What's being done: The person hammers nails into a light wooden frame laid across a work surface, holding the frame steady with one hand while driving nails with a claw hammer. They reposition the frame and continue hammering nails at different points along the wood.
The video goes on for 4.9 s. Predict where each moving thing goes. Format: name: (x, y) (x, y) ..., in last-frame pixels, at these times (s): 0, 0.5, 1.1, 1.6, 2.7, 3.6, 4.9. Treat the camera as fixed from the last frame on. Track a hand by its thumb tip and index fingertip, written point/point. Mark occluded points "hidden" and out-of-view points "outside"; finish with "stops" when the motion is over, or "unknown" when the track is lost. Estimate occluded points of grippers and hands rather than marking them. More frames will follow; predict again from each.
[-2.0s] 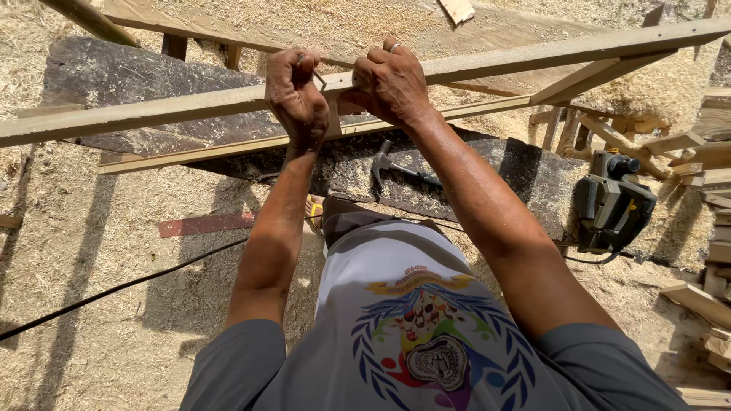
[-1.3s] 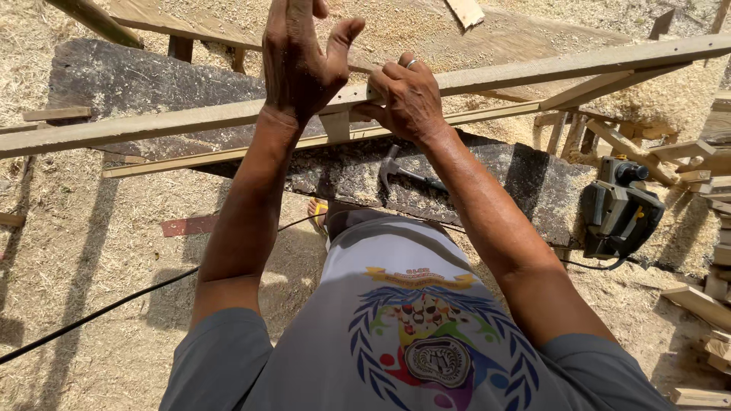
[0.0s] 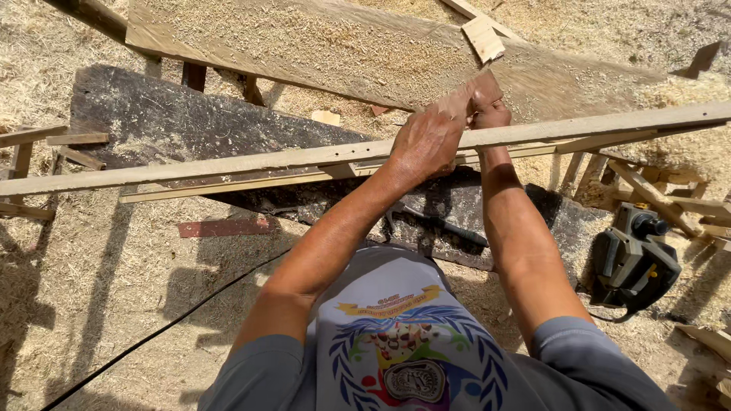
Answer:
long light wooden frame: (348, 155) (340, 134) (338, 136) (348, 148) (353, 129) stops
small plywood block, pale and red-brown: (483, 39) (486, 33) (444, 144) (392, 173) (326, 156) stops
left hand: (447, 141)/(449, 132) (442, 127)/(455, 112) (435, 133)/(439, 109) (379, 136)/(372, 116) (322, 144)/(323, 134) (346, 135)/(339, 129) (341, 134)/(341, 129)
right hand: (474, 79)/(473, 84) (459, 60)/(508, 24) (444, 115)/(442, 113) (407, 178)/(406, 173) (377, 128)/(388, 119) (375, 147)/(384, 125) (363, 153)/(374, 117)

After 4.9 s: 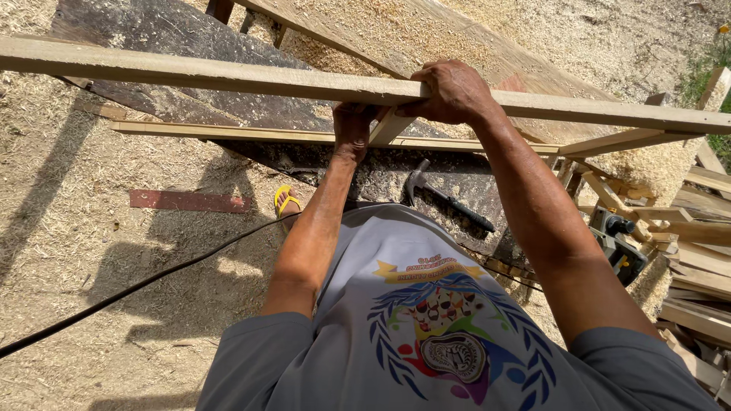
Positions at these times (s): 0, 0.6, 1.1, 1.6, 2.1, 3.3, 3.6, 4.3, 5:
claw hammer with black handle: (445, 200) (445, 200) (445, 200) (437, 183) (436, 199) (431, 162) (427, 169) (375, 194) (347, 152)
left hand: (378, 98)/(378, 93) (374, 99)/(359, 86) (375, 96)/(358, 70) (362, 78)/(355, 84) (361, 68)/(359, 73) (374, 59)/(362, 75) (379, 67)/(364, 80) (387, 59)/(371, 77) (390, 76)/(381, 82)
right hand: (401, 118)/(412, 87) (399, 114)/(409, 79) (396, 109)/(410, 78) (419, 172)/(431, 159) (405, 192)/(414, 189) (398, 168)/(408, 163) (395, 170)/(407, 168) (349, 150)/(352, 168) (327, 116)/(316, 124)

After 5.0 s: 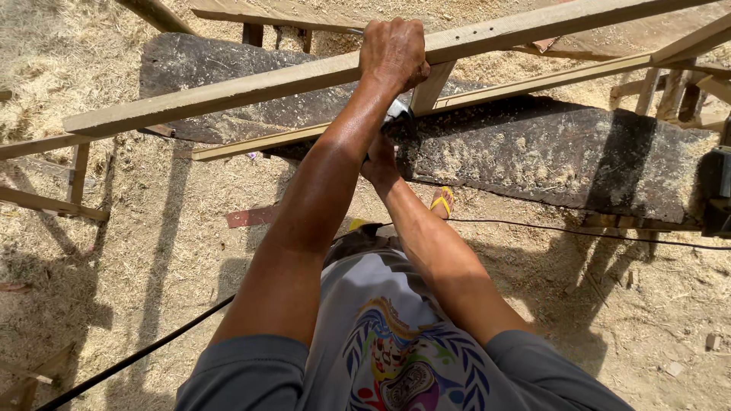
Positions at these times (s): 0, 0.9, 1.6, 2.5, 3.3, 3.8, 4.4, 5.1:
claw hammer with black handle: (386, 128) (424, 156) (393, 183) (380, 183) (482, 155) (503, 135) (492, 122) (492, 20)
small plywood block, pale and red-brown: hidden (427, 73) hidden hidden hidden (412, 74) hidden hidden
left hand: (416, 38)/(408, 48) (427, 67)/(402, 49) (420, 54)/(396, 50) (421, 61)/(404, 50) (409, 34)/(397, 45) (395, 58)/(387, 53) (405, 71)/(389, 59) (446, 25)/(434, 6)
right hand: (360, 99)/(352, 109) (410, 148)/(410, 163) (359, 175)/(363, 167) (344, 154)/(353, 136) (454, 159)/(462, 149) (466, 152)/(482, 140) (457, 132)/(466, 120) outside

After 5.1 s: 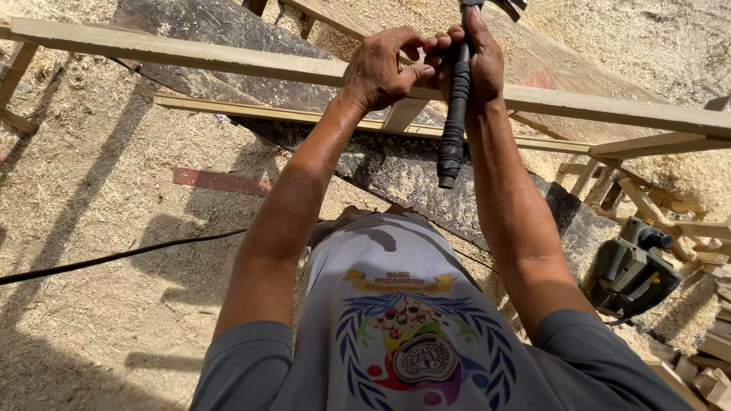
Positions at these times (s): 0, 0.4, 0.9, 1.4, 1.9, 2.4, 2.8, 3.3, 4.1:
claw hammer with black handle: (463, 78) (452, 78) (475, 87) (471, 145) (489, 138) (469, 133) (553, 141) (604, 151) (465, 142)
steel nail: hidden hidden (411, 22) (414, 78) stops
left hand: (429, 65)/(423, 46) (441, 53)/(437, 42) (391, 32)/(398, 35) (404, 59)/(419, 58) (405, 60)/(422, 54) (414, 55)/(424, 57) (416, 55)/(421, 61) (408, 62)/(419, 66) (419, 59)/(417, 66)
right hand: (483, 7)/(461, 29) (472, 16)/(455, 20) (489, 24)/(468, 58) (465, 109)/(455, 109) (484, 108)/(471, 125) (463, 100)/(460, 120) (554, 97)/(527, 98) (635, 118)/(581, 135) (464, 99)/(461, 127)

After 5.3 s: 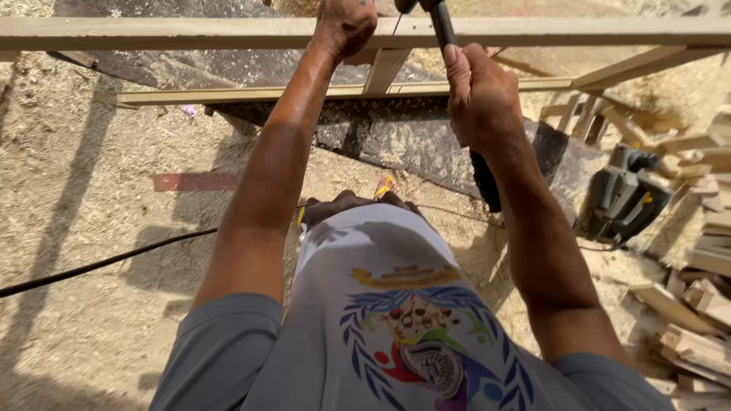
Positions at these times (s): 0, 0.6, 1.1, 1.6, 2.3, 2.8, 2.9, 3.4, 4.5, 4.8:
claw hammer with black handle: (463, 86) (452, 80) (448, 92) (452, 108) (375, 164) (331, 118) (329, 121) (330, 119) (419, 149) (431, 149)
long light wooden frame: (394, 40) (394, 40) (389, 41) (386, 58) (396, 35) (392, 38) (394, 38) (398, 41) (403, 31) (404, 33)
left hand: outside/(362, 8) (371, 6)/(364, 12) (367, 39)/(357, 31) (378, 57)/(356, 52) (340, 45)/(345, 50) (345, 43)/(347, 43) (348, 45)/(348, 45) (351, 50)/(353, 50) (374, 40)/(362, 23) (383, 36)/(367, 22)
right hand: (456, 39)/(454, 75) (444, 45)/(439, 82) (448, 63)/(445, 97) (453, 83)/(447, 111) (362, 140)/(366, 148) (319, 87)/(323, 106) (320, 88)/(324, 106) (320, 93)/(325, 100) (402, 145)/(409, 151) (416, 142)/(420, 150)

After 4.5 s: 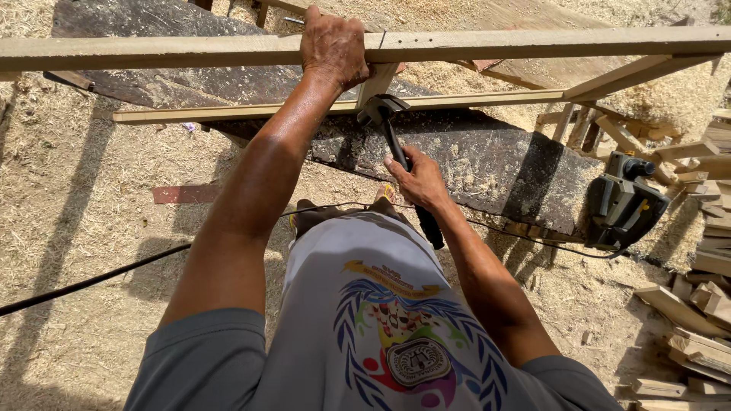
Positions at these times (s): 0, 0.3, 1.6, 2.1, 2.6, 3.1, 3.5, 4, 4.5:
claw hammer with black handle: (405, 166) (417, 166) (424, 130) (470, 118) (571, 55) (478, 60) (452, 84) (458, 91) (434, 96)
left hand: (360, 63)/(348, 47) (368, 59)/(352, 46) (357, 44)/(350, 50) (361, 36)/(356, 51) (362, 28)/(357, 49) (368, 34)/(365, 48) (364, 27)/(360, 39) (364, 52)/(352, 42) (362, 33)/(362, 38)
right hand: (388, 162)/(396, 167) (401, 160)/(406, 167) (409, 140)/(418, 127) (467, 121)/(466, 140) (585, 49)/(557, 88) (478, 29)/(472, 64) (445, 62)/(453, 97) (458, 60)/(457, 95) (467, 64)/(459, 92)

